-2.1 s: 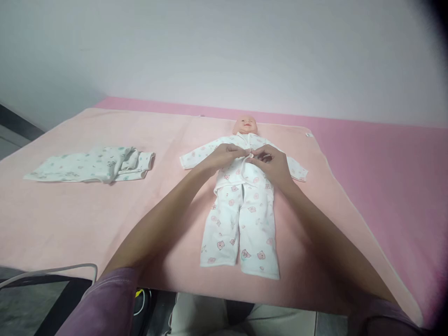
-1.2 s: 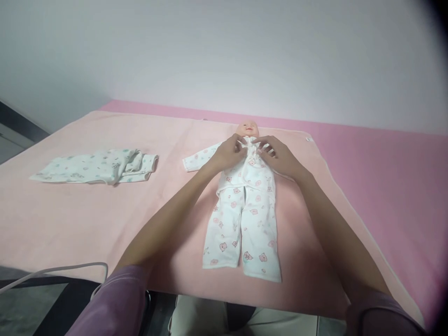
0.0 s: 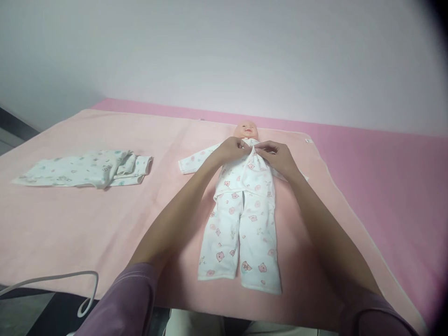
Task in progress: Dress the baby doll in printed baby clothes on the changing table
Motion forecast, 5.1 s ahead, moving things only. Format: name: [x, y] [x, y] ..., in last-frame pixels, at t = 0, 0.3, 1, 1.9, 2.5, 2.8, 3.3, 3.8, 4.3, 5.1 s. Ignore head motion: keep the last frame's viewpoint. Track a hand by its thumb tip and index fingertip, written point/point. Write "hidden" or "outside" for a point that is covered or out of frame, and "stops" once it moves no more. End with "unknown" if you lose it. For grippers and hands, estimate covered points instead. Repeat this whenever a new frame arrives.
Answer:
left hand: [252, 152]/[244, 156] [252, 151]/[243, 154] [254, 150]/[244, 154] [246, 140]/[247, 139] [247, 136]/[249, 138] [249, 136]/[249, 139] [248, 138]/[246, 138] [246, 139]/[246, 137] [248, 141]/[237, 138] [183, 154]/[182, 156]
right hand: [254, 150]/[255, 149] [255, 152]/[255, 148] [252, 149]/[249, 148] [252, 142]/[252, 140] [248, 136]/[253, 138] [248, 137]/[252, 138] [250, 139]/[251, 136] [249, 138]/[252, 137] [250, 141]/[257, 142] [301, 172]/[303, 170]

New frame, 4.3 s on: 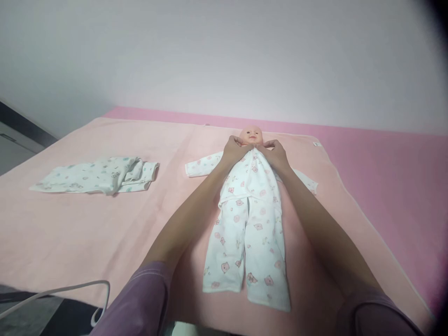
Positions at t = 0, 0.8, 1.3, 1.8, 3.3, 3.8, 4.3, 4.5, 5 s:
left hand: [254, 145]/[242, 142] [189, 159]/[188, 161] [200, 163]/[198, 153] [214, 170]/[207, 150] [219, 169]/[221, 165] [222, 197]/[218, 201] [222, 204]/[213, 209] [219, 207]/[210, 212] [227, 197]/[228, 198]
right hand: [256, 145]/[263, 146] [309, 176]/[311, 174] [310, 177]/[310, 162] [297, 184]/[304, 163] [286, 178]/[286, 175] [278, 204]/[282, 207] [280, 216]/[295, 223] [283, 216]/[299, 224] [257, 199]/[261, 194]

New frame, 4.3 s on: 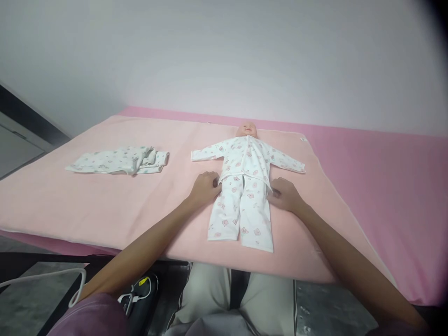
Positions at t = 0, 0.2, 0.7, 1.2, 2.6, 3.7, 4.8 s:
left hand: [222, 184]/[215, 187] [220, 186]/[212, 188] [226, 174]/[226, 175] [239, 173]/[240, 171] [249, 156]/[244, 157] [246, 155]/[242, 157] [243, 145]/[247, 141]
right hand: [268, 192]/[279, 195] [270, 191]/[283, 196] [250, 176]/[252, 172] [252, 159]/[254, 162] [248, 151]/[254, 156] [248, 150]/[250, 155] [254, 147]/[254, 146]

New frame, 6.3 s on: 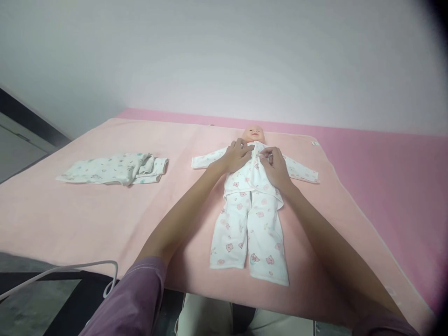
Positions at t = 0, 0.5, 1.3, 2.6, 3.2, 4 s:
white printed baby shirt: [253, 167] [254, 168] [259, 174] stops
black smartphone: hidden hidden outside outside [245, 322] [246, 320]
left hand: [250, 153]/[254, 153] [245, 161]/[251, 153] outside [231, 335]/[244, 303] [234, 324]/[242, 292] [232, 327]/[242, 293]
right hand: [262, 156]/[262, 154] [267, 168]/[260, 159] outside unknown

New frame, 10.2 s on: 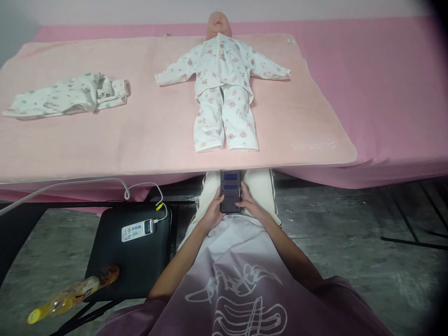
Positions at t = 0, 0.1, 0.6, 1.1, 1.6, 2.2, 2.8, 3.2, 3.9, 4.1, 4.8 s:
left hand: [225, 195]/[227, 181] [226, 195]/[226, 181] [220, 196]/[228, 182] [220, 197]/[227, 182] [220, 197]/[227, 182] [224, 198]/[226, 182] [227, 201]/[228, 182] [228, 202]/[227, 181] stops

